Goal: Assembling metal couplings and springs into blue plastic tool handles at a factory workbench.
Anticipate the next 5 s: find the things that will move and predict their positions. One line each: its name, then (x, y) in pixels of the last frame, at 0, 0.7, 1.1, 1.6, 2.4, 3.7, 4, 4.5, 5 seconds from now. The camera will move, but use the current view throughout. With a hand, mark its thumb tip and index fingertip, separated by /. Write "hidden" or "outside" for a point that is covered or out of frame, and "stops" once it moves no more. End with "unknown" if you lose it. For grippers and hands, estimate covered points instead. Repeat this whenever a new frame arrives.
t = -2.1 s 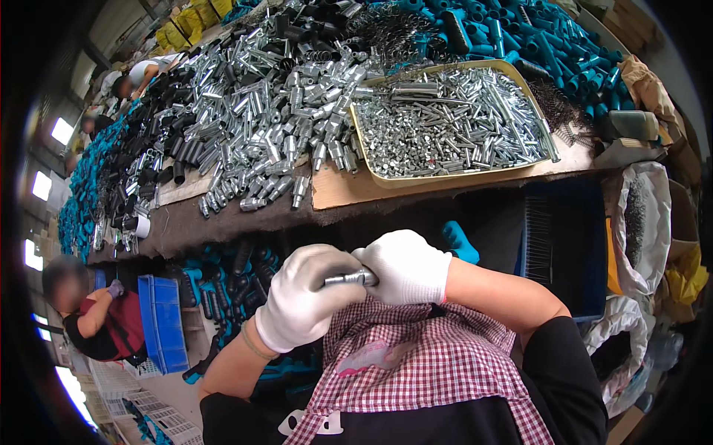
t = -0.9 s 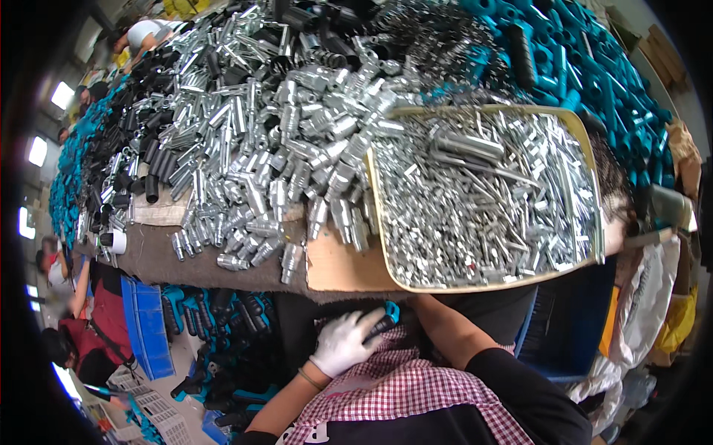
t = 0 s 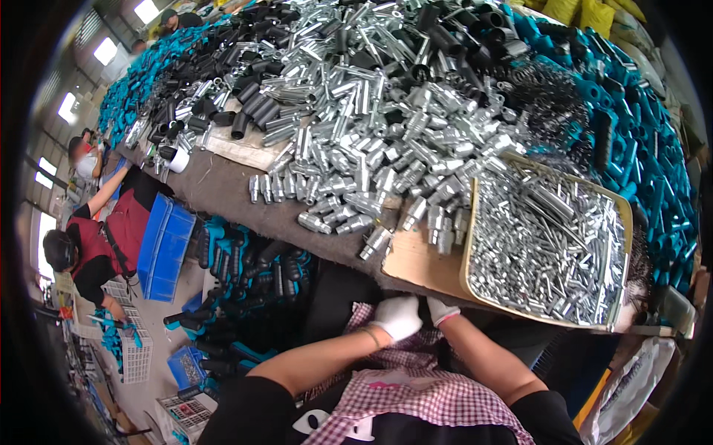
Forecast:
teal and black pistol-grip tool handle: hidden (433, 297) (218, 346) (281, 352) hidden hidden hidden hidden hidden
long slotted metal coupling assembly: hidden hidden hidden hidden hidden (429, 286) (429, 320) (404, 330) (362, 333)
left hand: (421, 315)/(414, 309) (414, 314)/(410, 298) (220, 371)/(215, 331) (272, 355)/(276, 344) (375, 113)/(355, 91) (401, 282)/(433, 260) (413, 330)/(412, 305) (355, 307)/(383, 288) (382, 353)/(371, 324)
right hand: (434, 287)/(433, 277) (447, 286)/(447, 275) (466, 294)/(459, 290) (447, 304)/(440, 301) (389, 277)/(384, 266) (407, 296)/(418, 252) (453, 324)/(429, 296) (442, 355)/(404, 312) (481, 117)/(493, 109)

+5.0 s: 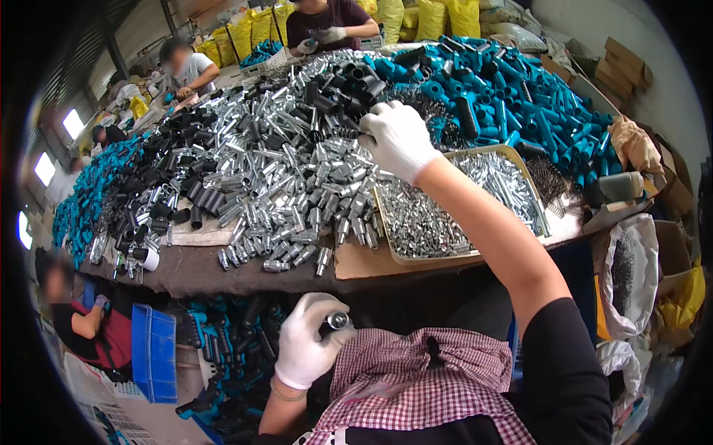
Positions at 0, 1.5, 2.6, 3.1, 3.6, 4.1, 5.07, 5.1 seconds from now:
long slotted metal coupling assembly: (336, 323) (326, 280) (423, 332) (413, 333) (374, 329) (359, 323) (361, 312) (362, 312)
wide steel coil spring: hidden (399, 295) (441, 328) (433, 323) (400, 314) (378, 306) (381, 287) (382, 288)
thin needle rod with metal head: hidden hidden hidden hidden hidden (535, 344) (392, 327) (393, 327)
left hand: (360, 333)/(339, 313) (304, 279)/(295, 260) (418, 343)/(420, 329) (407, 342)/(407, 330) (376, 336)/(372, 326) (353, 332)/(355, 323) (360, 327)/(348, 310) (361, 328)/(348, 310)
right hand: (358, 148)/(365, 140) (425, 298)/(412, 303) (529, 313)/(528, 311) (512, 363)/(511, 363) (517, 368)/(518, 367) (534, 347)/(534, 347) (398, 331)/(396, 324) (399, 331)/(396, 325)

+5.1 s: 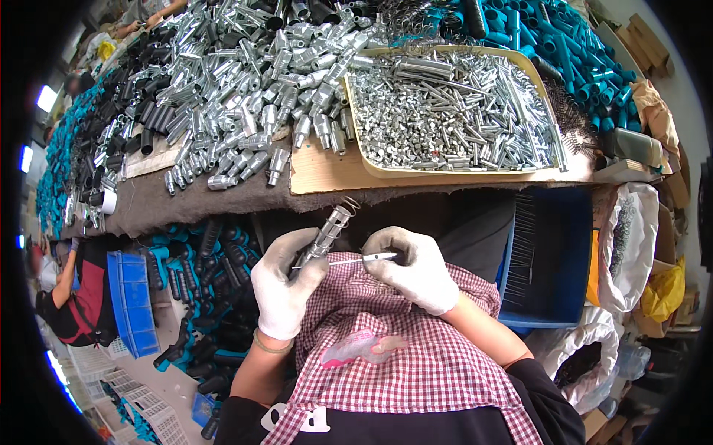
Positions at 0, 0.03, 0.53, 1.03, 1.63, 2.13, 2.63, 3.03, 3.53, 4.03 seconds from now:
long slotted metal coupling assembly: (324, 238) (325, 238) (341, 272) (357, 280) (357, 281) (364, 278) (371, 276) (374, 271) (350, 269) (357, 260)
wide steel coil spring: (350, 206) (352, 207) (380, 256) (399, 267) (404, 261) (400, 261) (406, 261) (408, 254) (383, 252) (390, 244)
thin needle rod with metal head: (363, 259) (364, 259) (430, 244) (417, 264) (417, 256) hidden hidden hidden hidden hidden
left hand: (322, 260)/(309, 235) (322, 261)/(309, 236) (339, 287)/(332, 265) (353, 296)/(351, 274) (355, 298)/(352, 278) (359, 293)/(356, 274) (369, 291)/(367, 272) (371, 285)/(368, 267) (344, 284)/(342, 268) (354, 277)/(349, 261)
right hand: (371, 266)/(368, 255) (371, 265)/(369, 256) (444, 245)/(444, 236) (405, 277)/(407, 262) (427, 263)/(418, 233) (408, 288)/(400, 260) (411, 287)/(401, 257) (414, 285)/(406, 253) (569, 140)/(562, 126) (565, 68)/(565, 60)

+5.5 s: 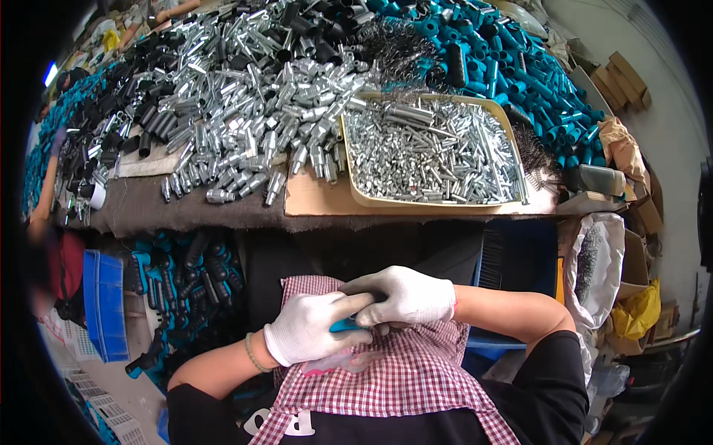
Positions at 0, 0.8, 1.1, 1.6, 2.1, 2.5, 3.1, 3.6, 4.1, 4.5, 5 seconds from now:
long slotted metal coupling assembly: hidden (362, 289) (352, 288) hidden hidden hidden (359, 278) (359, 275) (360, 272) (361, 269) (314, 286)
teal plastic tubular handle: (348, 325) (360, 291) (341, 294) (340, 306) (356, 302) (367, 290) (359, 276) (347, 288) (343, 285) (359, 267) (332, 241)
left hand: (368, 340)/(369, 301) (358, 315)/(353, 280) (349, 313)/(342, 281) (352, 314)/(345, 293) (352, 325)/(351, 291) (350, 312)/(358, 281) (345, 300)/(344, 261) (339, 299)/(350, 239) (340, 304)/(342, 243) (346, 296)/(344, 257) (326, 270)/(322, 241)
right hand: (359, 317)/(347, 293) (434, 158)/(434, 150) (376, 280)/(372, 269) (361, 300)/(362, 288) (365, 318)/(365, 301) (362, 301)/(373, 279) (423, 154)/(423, 148) (349, 277)/(353, 259) (367, 298)/(351, 266) (396, 182)/(399, 170) (397, 192)/(397, 188)

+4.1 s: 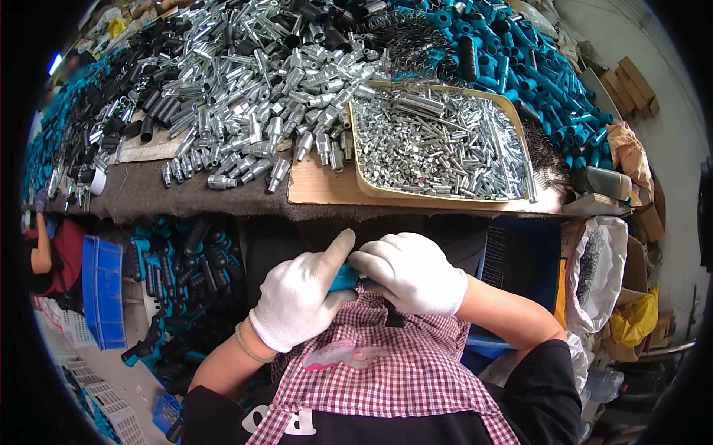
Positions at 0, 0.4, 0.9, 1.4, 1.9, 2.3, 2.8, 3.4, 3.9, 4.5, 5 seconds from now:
long slotted metal coupling assembly: (363, 264) (364, 261) (316, 277) (297, 283) (277, 288) (260, 279) (271, 285) (299, 304) hidden hidden hidden
teal plastic tubular handle: (345, 277) (363, 259) (336, 231) (338, 235) (275, 220) (259, 212) (272, 215) (328, 241) (369, 301) (402, 264) (401, 250)
black grip sleeve: hidden hidden hidden hidden hidden (307, 20) (302, 22) (364, 180) (379, 263) (395, 269) (396, 253)
small dark spring: hidden hidden hidden hidden hidden hidden hidden hidden hidden (536, 181) (555, 173)
left hand: (341, 297)/(346, 233) (348, 288)/(348, 248) (328, 261)/(325, 230) (331, 269)/(325, 232) (260, 245)/(285, 220) (236, 234)/(262, 214) (254, 235)/(272, 209) (309, 258)/(324, 233) (387, 284)/(376, 255) (406, 286)/(390, 255) (409, 274)/(388, 237)
right hand: (369, 292)/(354, 258) (404, 172)/(408, 160) (405, 182)/(405, 179) (338, 251)/(360, 238) (300, 162)/(306, 146) (294, 43)/(307, 35) (295, 53)/(300, 39) (376, 157)/(370, 154) (384, 266)/(388, 225) (535, 182)/(541, 181) (553, 175)/(554, 170)

